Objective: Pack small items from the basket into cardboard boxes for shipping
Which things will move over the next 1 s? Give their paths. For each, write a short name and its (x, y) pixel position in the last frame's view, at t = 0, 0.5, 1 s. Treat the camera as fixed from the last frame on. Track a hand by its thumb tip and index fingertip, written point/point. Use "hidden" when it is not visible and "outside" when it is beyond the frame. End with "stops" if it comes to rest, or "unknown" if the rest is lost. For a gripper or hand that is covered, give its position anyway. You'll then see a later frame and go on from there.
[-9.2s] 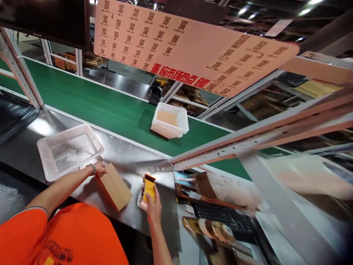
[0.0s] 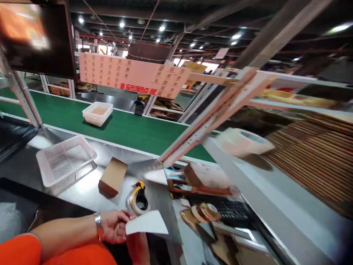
white shipping label: (147, 224) (117, 170) (117, 173)
right hand: (124, 219)/(123, 217) (114, 174)/(118, 181) (119, 179)/(123, 181)

